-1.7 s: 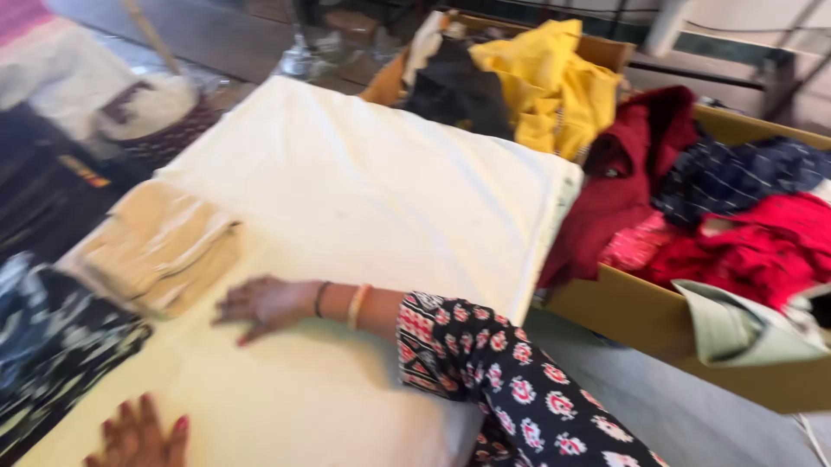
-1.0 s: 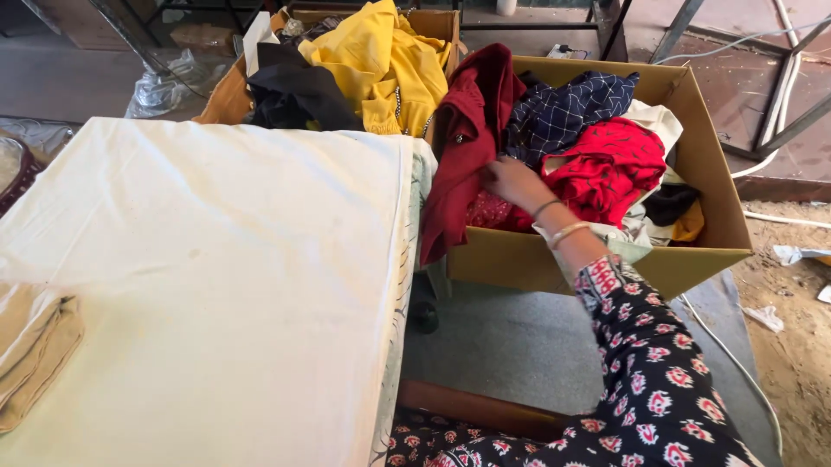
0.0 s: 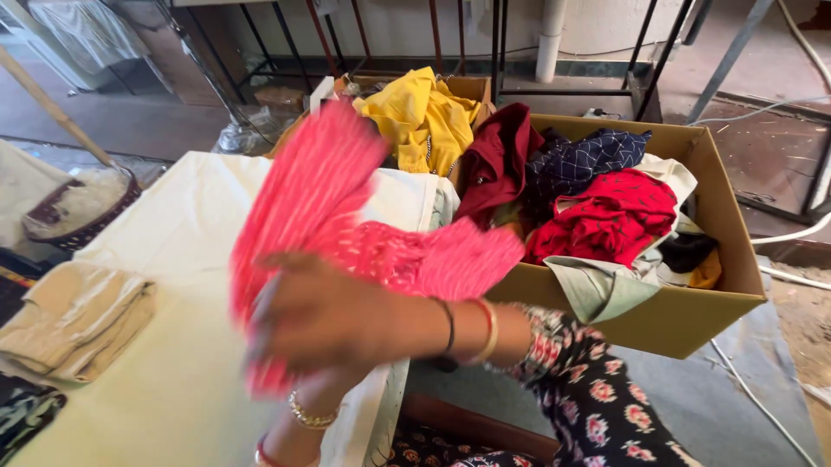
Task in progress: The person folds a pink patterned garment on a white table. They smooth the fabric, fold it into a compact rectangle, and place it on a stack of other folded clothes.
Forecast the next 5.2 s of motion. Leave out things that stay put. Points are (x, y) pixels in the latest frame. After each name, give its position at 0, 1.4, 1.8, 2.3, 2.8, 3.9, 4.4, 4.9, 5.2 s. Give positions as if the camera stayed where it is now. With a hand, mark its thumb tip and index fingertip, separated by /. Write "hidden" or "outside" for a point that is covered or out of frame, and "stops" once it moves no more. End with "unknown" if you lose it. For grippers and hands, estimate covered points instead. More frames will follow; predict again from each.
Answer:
pink patterned pants: (340, 233) (200, 420) (203, 440) outside outside outside outside (131, 448) (148, 441)
left hand: (303, 310)/(304, 286) outside outside outside/(114, 444) outside/(119, 466) outside outside outside outside
right hand: (301, 351)/(271, 335) (298, 262)/(278, 246) (197, 272)/(184, 267) (168, 459)/(135, 424) (203, 413)/(182, 403) (231, 245)/(215, 243) (212, 140)/(206, 147) (330, 218)/(325, 215) (334, 215)/(340, 222)

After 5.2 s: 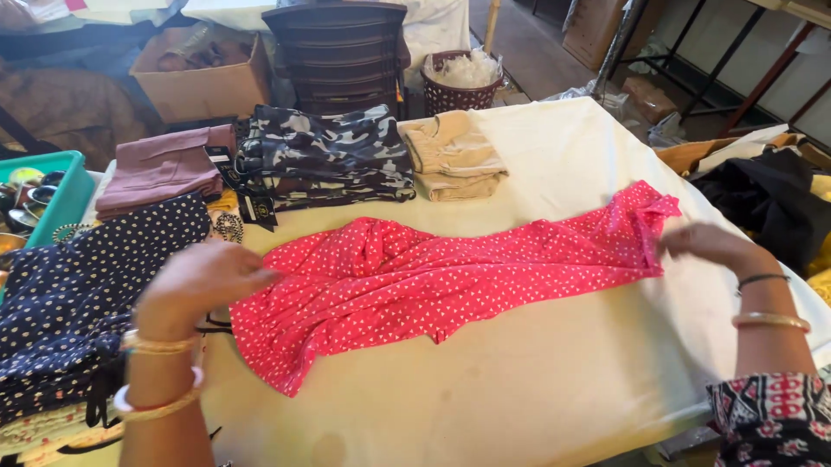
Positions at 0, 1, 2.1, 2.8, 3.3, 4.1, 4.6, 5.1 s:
pink patterned pants: (448, 279) (439, 316) (441, 295) (438, 290) (451, 284) (391, 293) (445, 297) (442, 289)
left hand: (279, 280)/(254, 282) (373, 290)/(389, 274) (352, 262)/(328, 278) (300, 271)/(283, 269) (431, 310)/(426, 301) (516, 199)/(516, 201) (485, 197)/(486, 189) (480, 172)/(479, 160)
right hand: (665, 245)/(659, 253) (492, 228)/(488, 223) (531, 161)/(525, 156) (597, 180)/(591, 174) (587, 215)/(590, 200) (589, 184)/(584, 170) (557, 179)/(546, 173) (516, 188)/(509, 165)

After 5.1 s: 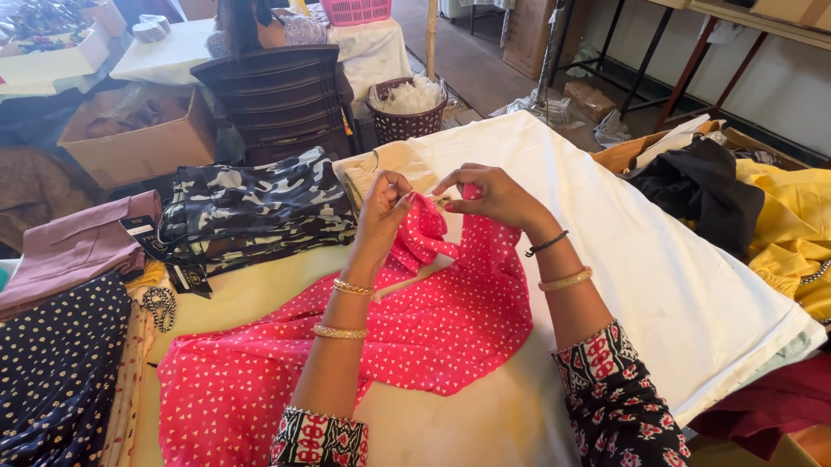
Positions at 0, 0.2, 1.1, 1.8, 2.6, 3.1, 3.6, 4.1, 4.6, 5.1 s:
left hand: (413, 200)/(409, 189) (413, 198)/(413, 191) (423, 203)/(419, 188) (419, 196)/(416, 188) (413, 204)/(414, 192) (415, 204)/(423, 184) (434, 201)/(431, 194) (402, 185)/(403, 183) (433, 191)/(431, 176) (441, 195)/(435, 182)
right hand: (447, 213)/(438, 191) (442, 224)/(433, 200) (446, 194)/(436, 195) (441, 184)/(440, 183) (427, 195)/(429, 188) (436, 199)/(439, 194) (455, 208)/(448, 195) (487, 192)/(481, 185) (474, 209)/(467, 203) (450, 189)/(446, 170)

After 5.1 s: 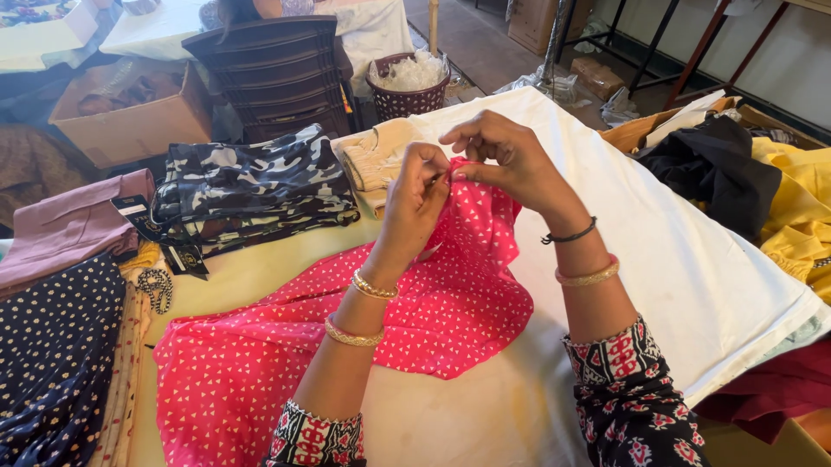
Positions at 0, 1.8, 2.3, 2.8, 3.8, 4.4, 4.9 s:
pink patterned pants: (396, 318) (397, 253) (395, 199) (386, 146) (412, 325) (421, 313) (422, 308)
left hand: (447, 178)/(441, 163) (116, 310)/(119, 297) (118, 282)/(110, 280) (89, 186)/(103, 171) (360, 451)/(369, 424) (418, 291)/(415, 272) (391, 272)/(383, 265)

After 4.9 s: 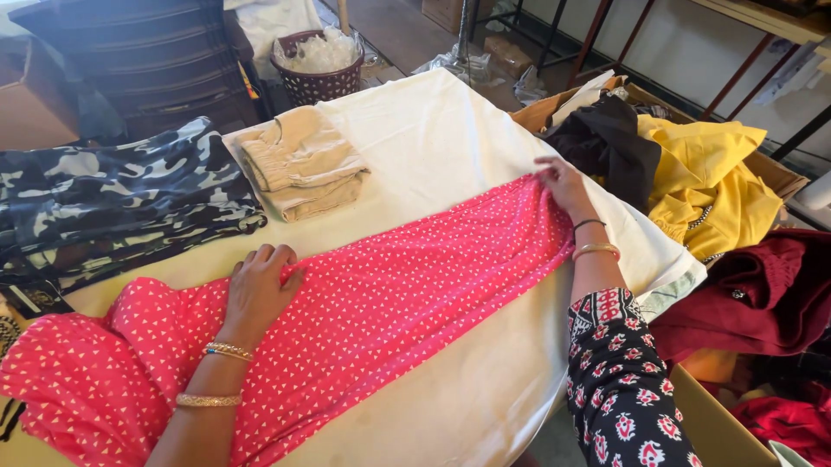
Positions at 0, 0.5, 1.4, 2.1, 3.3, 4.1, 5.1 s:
pink patterned pants: (340, 305) (341, 310) (334, 299) (327, 296) (341, 313) (321, 308) (306, 303)
left hand: (299, 272)/(289, 266) (294, 274)/(279, 271) (463, 212)/(460, 204) (456, 207)/(453, 202) (406, 246)/(384, 226) (265, 270)/(254, 267) (366, 323)/(362, 276)
right hand: (543, 168)/(542, 158) (539, 168)/(548, 168) (555, 217)/(558, 202) (545, 182)/(553, 180) (523, 190)/(525, 182) (539, 203)/(543, 204) (491, 231)/(490, 226)

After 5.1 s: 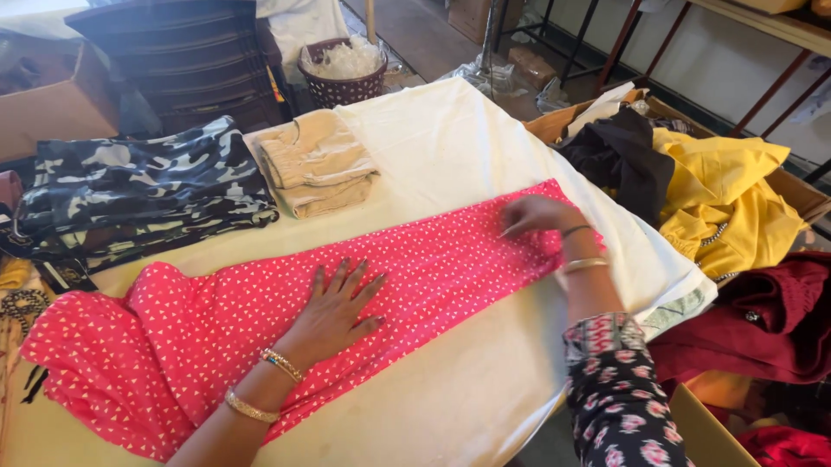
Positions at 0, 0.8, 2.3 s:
pink patterned pants: (325, 298) (354, 307) (366, 306)
left hand: (381, 321)/(380, 275) (383, 326)/(379, 278) (198, 434)/(189, 393)
right hand: (511, 238)/(510, 232) (547, 188)/(571, 183) (567, 266)/(557, 237)

